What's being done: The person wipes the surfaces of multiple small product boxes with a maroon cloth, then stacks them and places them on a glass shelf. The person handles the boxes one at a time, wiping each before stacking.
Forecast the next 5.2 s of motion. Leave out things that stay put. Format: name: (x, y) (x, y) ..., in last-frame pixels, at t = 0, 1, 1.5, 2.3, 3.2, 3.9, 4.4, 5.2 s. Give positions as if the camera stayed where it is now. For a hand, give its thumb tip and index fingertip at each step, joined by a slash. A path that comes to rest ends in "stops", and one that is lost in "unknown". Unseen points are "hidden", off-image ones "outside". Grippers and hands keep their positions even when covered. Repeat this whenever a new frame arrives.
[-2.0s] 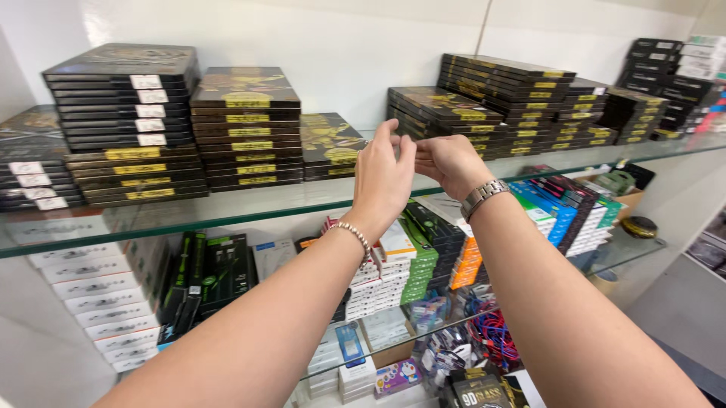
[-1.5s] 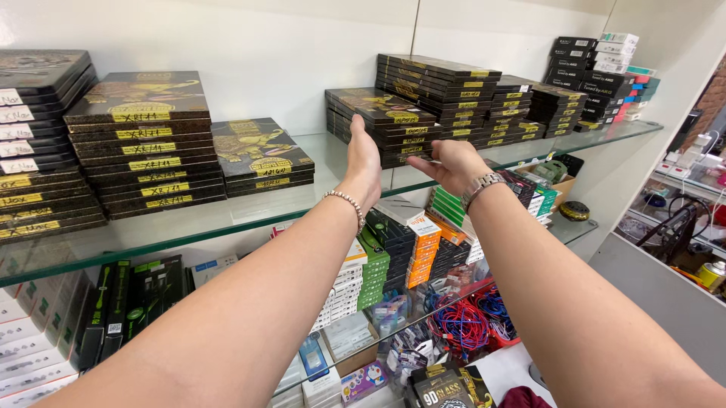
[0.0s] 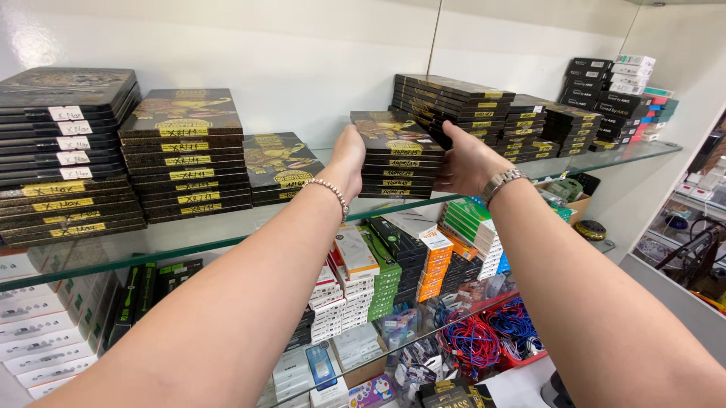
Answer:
stack of black and gold elephant boxes: (397, 153) (502, 231) (568, 318) outside outside outside outside (526, 404)
left hand: (353, 132)/(361, 143) (476, 229)/(441, 235) (544, 327)/(507, 310) outside outside outside outside outside
right hand: (441, 122)/(418, 159) (571, 231)/(531, 230) (652, 348)/(609, 331) outside outside outside outside (561, 394)/(546, 400)

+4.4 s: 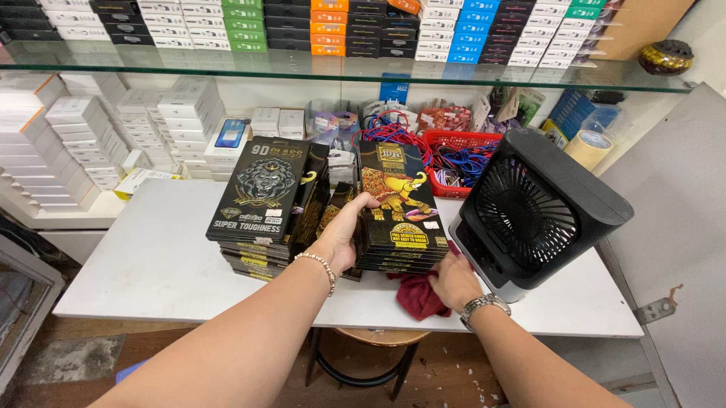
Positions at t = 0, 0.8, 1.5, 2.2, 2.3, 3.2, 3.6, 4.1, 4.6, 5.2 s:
stack of black and gold elephant boxes: (399, 206) (417, 220) (411, 222) (409, 227) (394, 218) stops
maroon cloth: (422, 294) (456, 311) (457, 303) (467, 242) (467, 226) (327, 257) (318, 260) (338, 254) (356, 248) (338, 227)
black 9D Glass lion box: (261, 188) (261, 188) (261, 188) (261, 188) (261, 188) (281, 196) (274, 196) (205, 198) (202, 188) (203, 233)
black 9D Glass lion box: hidden hidden hidden hidden hidden hidden (277, 214) (200, 212) (194, 197) (195, 251)
left hand: (377, 200)/(387, 209) (401, 214)/(406, 220) (404, 225)/(391, 233) (414, 207)/(402, 210) (416, 208)/(411, 212) (259, 191)/(260, 196) (255, 196)/(262, 202) (182, 205)/(192, 210) (190, 193)/(193, 190) (190, 239)/(176, 234)
right hand: (434, 279)/(427, 269) (452, 211)/(443, 224) (449, 276)/(459, 242) (489, 172)/(483, 173) (497, 142)/(491, 140) (321, 195)/(329, 193) (317, 198)/(329, 192) (314, 189)/(328, 180) (333, 186)/(349, 181) (348, 199)/(367, 196)

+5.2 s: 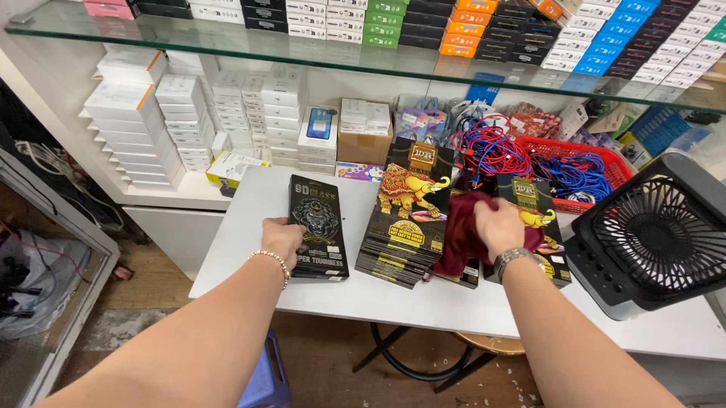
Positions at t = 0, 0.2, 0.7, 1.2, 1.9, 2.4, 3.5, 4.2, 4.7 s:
maroon cloth: (471, 232) (488, 161) (315, 179) (306, 136) (274, 125) (317, 117) (293, 150) (301, 190) (328, 152)
black 9D Glass lion box: (316, 224) (316, 226) (281, 173) (268, 169) (255, 192) (255, 146) (279, 152) (257, 168) (310, 184)
left hand: (304, 229)/(285, 222) (303, 232)/(285, 226) (268, 166)/(283, 166) (219, 134)/(248, 148) (238, 139)/(239, 163) (215, 121)/(213, 144) (242, 109)/(261, 137) (226, 158)/(250, 171) (278, 135)/(290, 157)
right hand: (479, 205)/(491, 202) (519, 127)/(513, 118) (320, 158)/(323, 139) (292, 110)/(324, 95) (242, 70)/(271, 70) (307, 53)/(302, 64) (260, 120)/(303, 107) (295, 146)/(338, 129) (305, 117)/(344, 99)

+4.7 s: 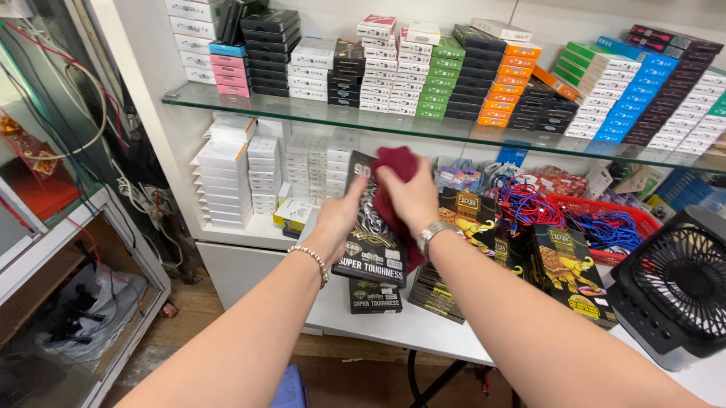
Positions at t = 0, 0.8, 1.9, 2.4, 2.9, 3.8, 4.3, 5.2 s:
maroon cloth: (396, 193) (422, 220) (378, 280) (381, 278) (376, 261) (385, 174) (433, 182) (447, 214)
black 9D Glass lion box: (372, 221) (360, 241) (314, 249) (320, 267) stops
black 9D Glass lion box: (374, 290) (374, 290) (374, 290) (363, 266) (365, 236) (368, 204) (410, 232) (408, 200)
left hand: (364, 178)/(365, 196) (346, 241)/(338, 234) (338, 256)/(331, 251) (363, 252)/(350, 256) (368, 246)/(376, 251) (360, 147)/(390, 170) (419, 213)/(423, 201) (394, 160)/(376, 154)
right hand: (383, 166)/(409, 155) (424, 178)/(439, 178) (374, 247)/(403, 248) (382, 236)/(400, 249) (373, 234)/(398, 221) (370, 154)/(388, 131) (431, 138)/(440, 136) (449, 183)/(449, 171)

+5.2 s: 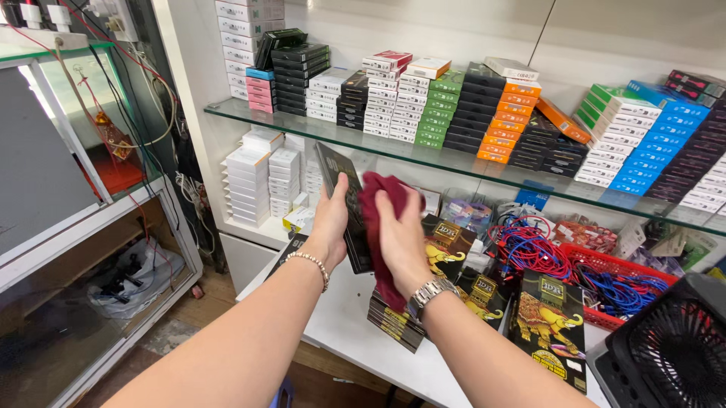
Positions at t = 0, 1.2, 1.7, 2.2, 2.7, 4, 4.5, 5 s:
maroon cloth: (383, 227) (333, 274) (327, 282) (333, 277) (375, 229) (449, 259) (493, 262) (468, 241)
black 9D Glass lion box: (346, 207) (296, 240) (297, 259) (321, 258) (327, 255) stops
black and gold elephant box: (437, 258) (437, 258) (437, 258) (437, 258) (437, 258) (443, 220) (429, 257) (422, 234)
left hand: (342, 171)/(339, 167) (293, 223)/(290, 218) (292, 249)/(289, 243) (317, 255)/(317, 259) (364, 222)/(357, 218) (420, 184)/(468, 213) (444, 241)/(463, 238) (437, 234)/(442, 223)
right hand: (382, 196)/(396, 189) (334, 229)/(319, 244) (320, 246)/(315, 261) (340, 237)/(327, 249) (396, 186)/(382, 194) (429, 225)/(457, 208) (501, 213)/(530, 211) (489, 172)/(496, 169)

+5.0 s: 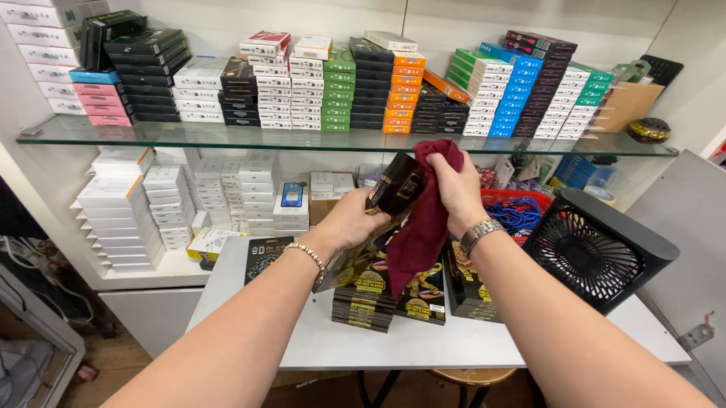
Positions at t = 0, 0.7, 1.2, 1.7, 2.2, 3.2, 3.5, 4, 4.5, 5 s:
maroon cloth: (423, 215) (413, 238) (390, 248) (374, 205) (379, 224) (293, 286) (293, 284) (344, 229) (436, 264) (423, 271)
black and gold elephant box: (374, 221) (356, 202) (320, 215) (334, 209) (264, 171) (270, 265) (273, 270) (268, 264) stops
black and gold elephant box: (369, 278) (369, 278) (369, 278) (369, 278) (369, 278) (369, 278) (369, 278) (369, 278) (373, 242) (386, 241)
left hand: (389, 217)/(389, 205) (353, 165)/(363, 170) (298, 188)/(307, 187) (302, 213)/(310, 206) (224, 197)/(240, 193) (254, 247)/(250, 247) (259, 252)/(256, 252) (306, 220)/(302, 216) (370, 238)/(365, 247) (369, 228)/(360, 234)
right hand: (427, 146)/(429, 142) (402, 185)/(406, 173) (374, 207)/(383, 197) (366, 179)/(384, 158) (394, 154)/(371, 162) (276, 240)/(274, 258) (275, 241)/(278, 258) (350, 177)/(339, 190) (429, 202)/(417, 225) (411, 213)/(398, 233)

